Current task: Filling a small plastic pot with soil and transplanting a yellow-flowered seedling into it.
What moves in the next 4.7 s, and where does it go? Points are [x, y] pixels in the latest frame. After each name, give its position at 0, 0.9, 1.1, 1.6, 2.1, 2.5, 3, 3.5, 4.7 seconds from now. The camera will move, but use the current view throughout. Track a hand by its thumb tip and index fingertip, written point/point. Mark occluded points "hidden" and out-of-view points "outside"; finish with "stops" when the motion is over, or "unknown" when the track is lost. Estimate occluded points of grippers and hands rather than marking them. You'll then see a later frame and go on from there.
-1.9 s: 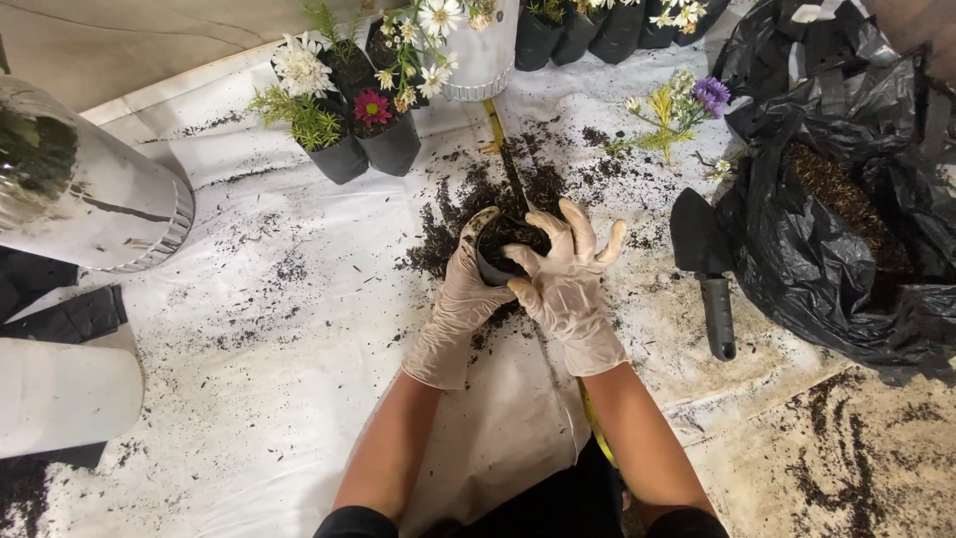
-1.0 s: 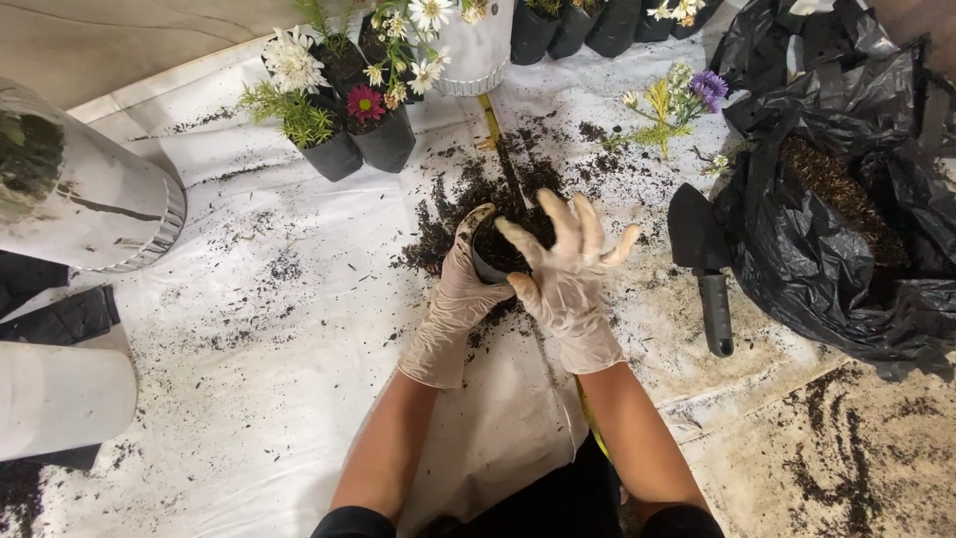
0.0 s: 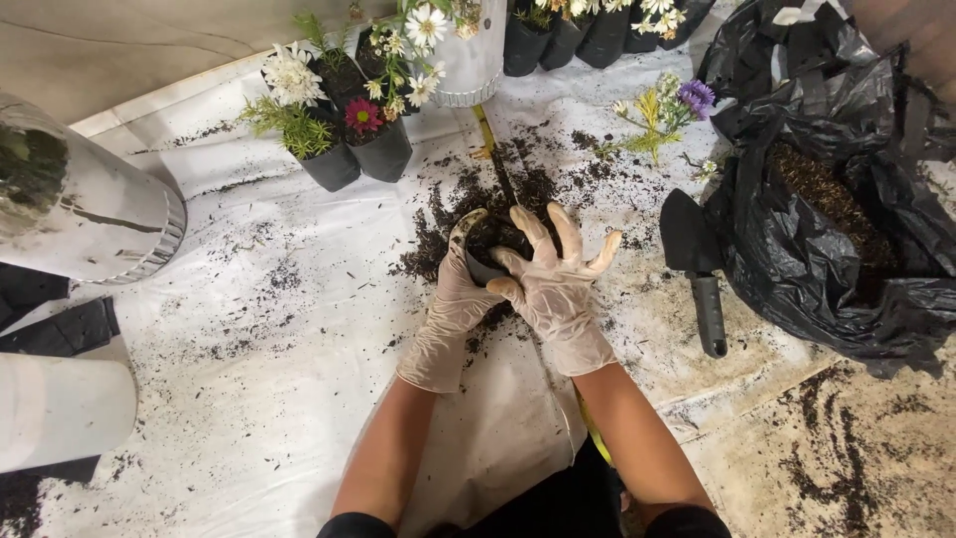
left hand: [517, 274]/[489, 218] [492, 251]/[488, 217] [510, 268]/[496, 219] [518, 254]/[505, 216] [521, 232]/[499, 206] [520, 267]/[487, 209] [530, 279]/[491, 210] [528, 294]/[497, 216] [521, 284]/[511, 217]
right hand: [470, 283]/[491, 217] [469, 286]/[492, 256] [466, 282]/[501, 255] [477, 288]/[501, 237] [524, 258]/[543, 262] [521, 273]/[517, 260] [525, 276]/[518, 258] [497, 283]/[495, 254] [507, 274]/[499, 256]

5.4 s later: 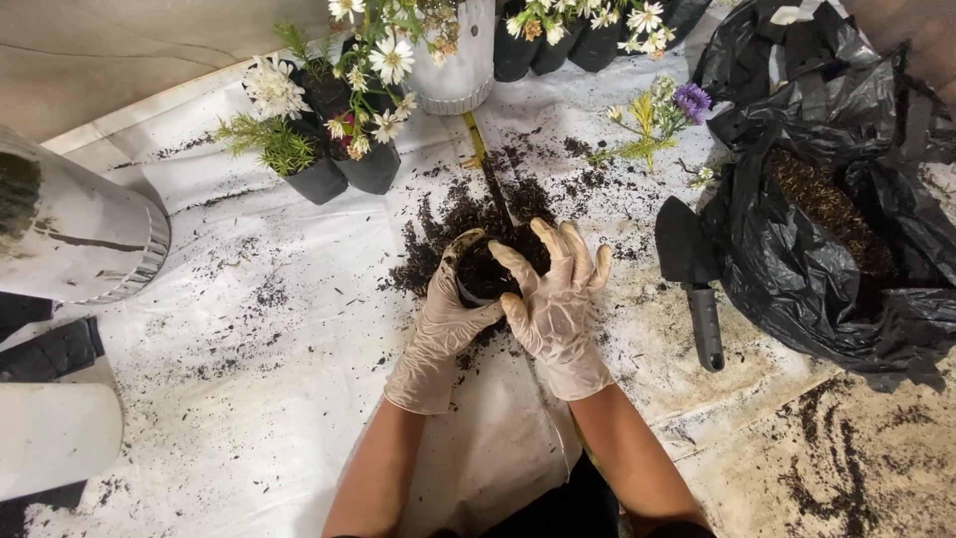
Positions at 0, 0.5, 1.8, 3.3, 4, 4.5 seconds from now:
small black plastic pot: [484, 273] [488, 271] [483, 274] [492, 296] stops
green leafy sprig: [642, 148] [642, 148] [651, 140] [485, 269] [466, 262] [465, 256]
yellow-flowered sprig: [644, 112] [644, 112] [644, 112] [644, 112] [649, 120] [630, 155]
left hand: [515, 307]/[502, 246] [531, 328]/[492, 241] [508, 325]/[464, 226] [489, 288]/[463, 253] [473, 285]/[449, 268] [479, 280]/[459, 258]
right hand: [495, 300]/[484, 257] [500, 297]/[494, 275] [620, 149]/[629, 153] [486, 290]/[506, 263] [639, 152]/[659, 160] [646, 175]/[641, 179]

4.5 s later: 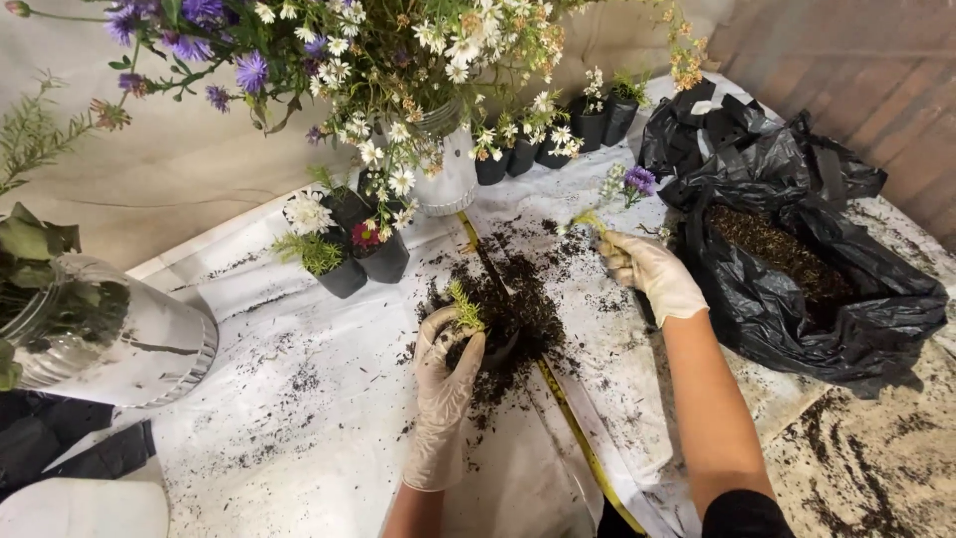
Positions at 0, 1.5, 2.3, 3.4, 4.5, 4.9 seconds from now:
green leafy sprig: [465, 308] [467, 309] [472, 305] [500, 306] [476, 302] [471, 304]
yellow-flowered sprig: [590, 223] [538, 286] [488, 305] [502, 302] [482, 296] [481, 297]
left hand: [479, 331]/[462, 315] [476, 330]/[455, 306] [481, 331]/[457, 303] [497, 332]/[486, 322] [486, 331]/[474, 307] [481, 328]/[455, 289]
right hand: [606, 236]/[603, 240] [504, 306]/[510, 294] [492, 322]/[498, 313] [492, 325]/[505, 300] [505, 327]/[496, 308] [508, 327]/[516, 294]

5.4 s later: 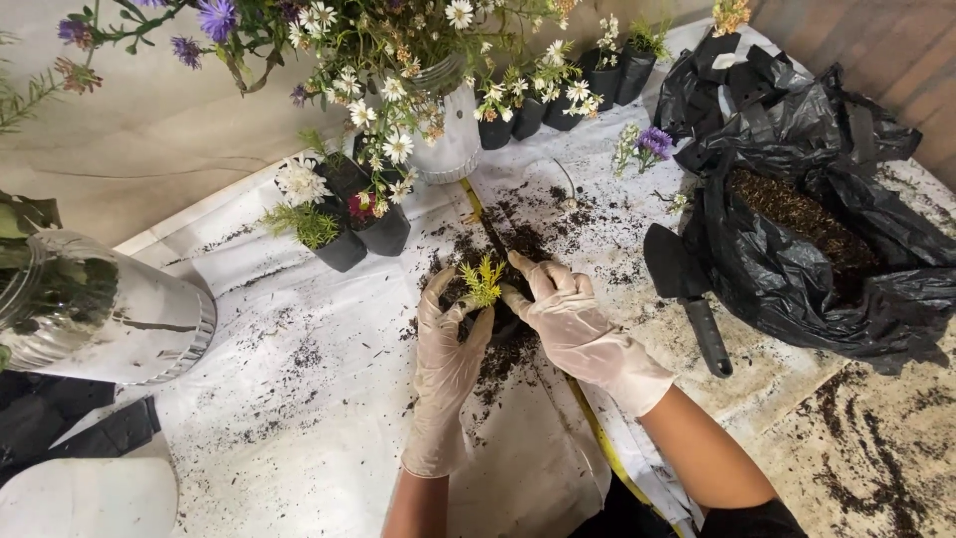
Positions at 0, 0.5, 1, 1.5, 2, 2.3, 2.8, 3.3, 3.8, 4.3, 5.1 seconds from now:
green leafy sprig: [478, 284] [479, 281] [489, 281] [485, 280] [491, 278] [481, 288] [477, 292] [490, 290] [472, 307] [471, 298] [474, 296]
yellow-flowered sprig: [488, 275] [488, 272] [499, 273] [495, 271] [499, 270] [491, 280] [486, 283] [501, 282] [481, 299] [479, 290] [482, 287]
left hand: [485, 304]/[457, 265] [484, 307]/[458, 271] [492, 305]/[458, 265] [490, 308]/[475, 284] [491, 309]/[465, 274] [481, 311]/[446, 266] [478, 314]/[457, 254] [518, 333]/[475, 268] [526, 376]/[480, 320] [527, 368]/[461, 270] [531, 353]/[477, 272]
right hand: [505, 302]/[516, 258] [502, 303]/[511, 258] [509, 313]/[510, 286] [506, 325]/[508, 296] [502, 310]/[516, 273] [509, 313]/[505, 278] [485, 315]/[495, 301] [484, 318]/[491, 306] [491, 321]/[493, 302] [476, 347]/[484, 277] [478, 343]/[491, 298]

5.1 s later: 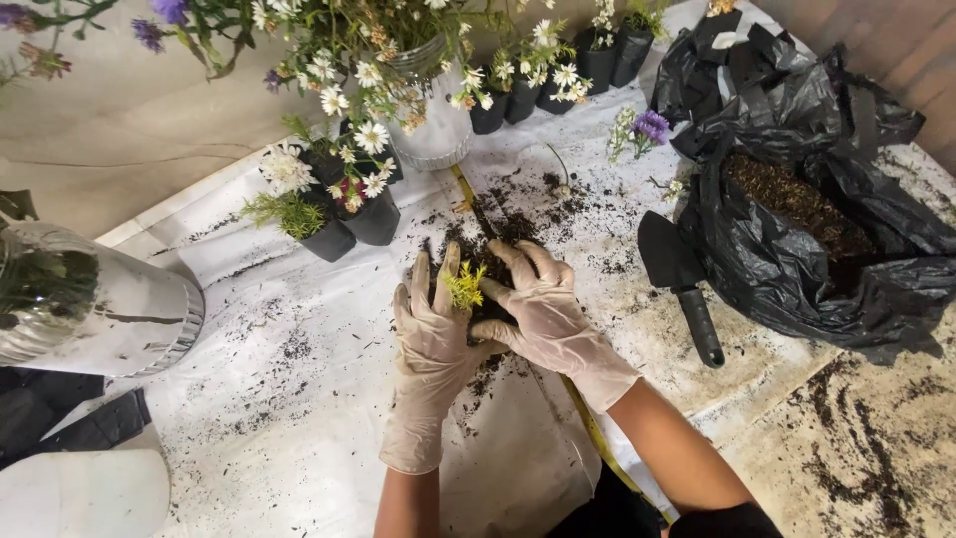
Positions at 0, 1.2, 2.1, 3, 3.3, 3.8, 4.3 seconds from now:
left hand: [521, 346]/[466, 263] [483, 336]/[474, 326] [481, 332]/[484, 325] [489, 331]/[488, 319] [487, 329]/[491, 321] [487, 331]/[488, 318] [477, 332]/[482, 320]
right hand: [467, 337]/[481, 290] [481, 301]/[484, 291] [483, 314]/[488, 296] [503, 318]/[503, 302] [502, 325]/[502, 309] [502, 325]/[498, 311] [499, 325]/[498, 318]

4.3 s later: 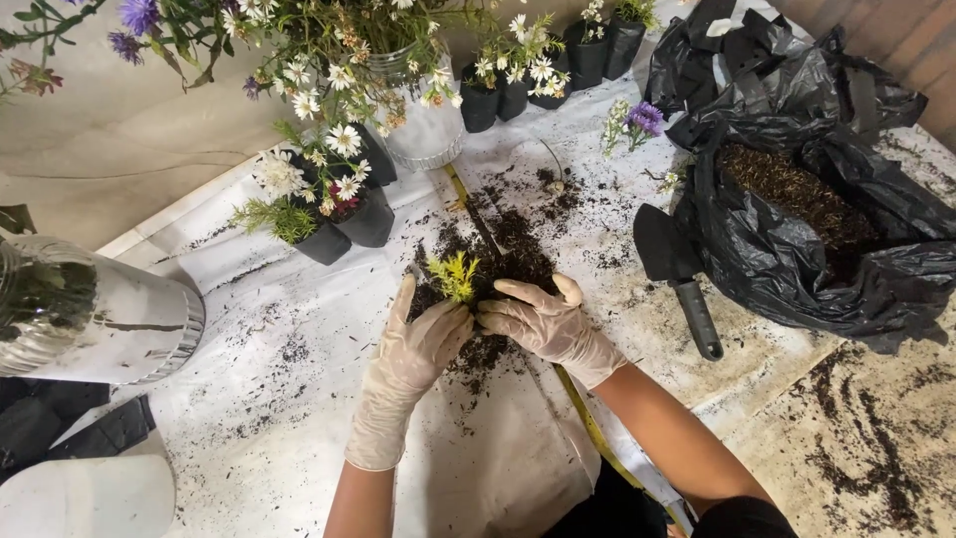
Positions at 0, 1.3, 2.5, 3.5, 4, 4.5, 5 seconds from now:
green leafy sprig: [453, 279] [467, 280] [460, 276] [454, 295] [461, 289] [472, 285] [458, 289]
yellow-flowered sprig: [460, 271] [477, 271] [468, 267] [462, 286] [469, 279] [480, 276] [465, 279]
left hand: [469, 331]/[473, 320] [493, 335]/[467, 304] [499, 335]/[472, 310] [473, 334]/[461, 333] [488, 334]/[478, 327] stops
right hand: [490, 324]/[490, 317] [476, 300]/[482, 293] [572, 258]/[500, 240] [529, 322]/[555, 232] [562, 318]/[542, 243] [515, 325]/[543, 248] [511, 329]/[516, 303]

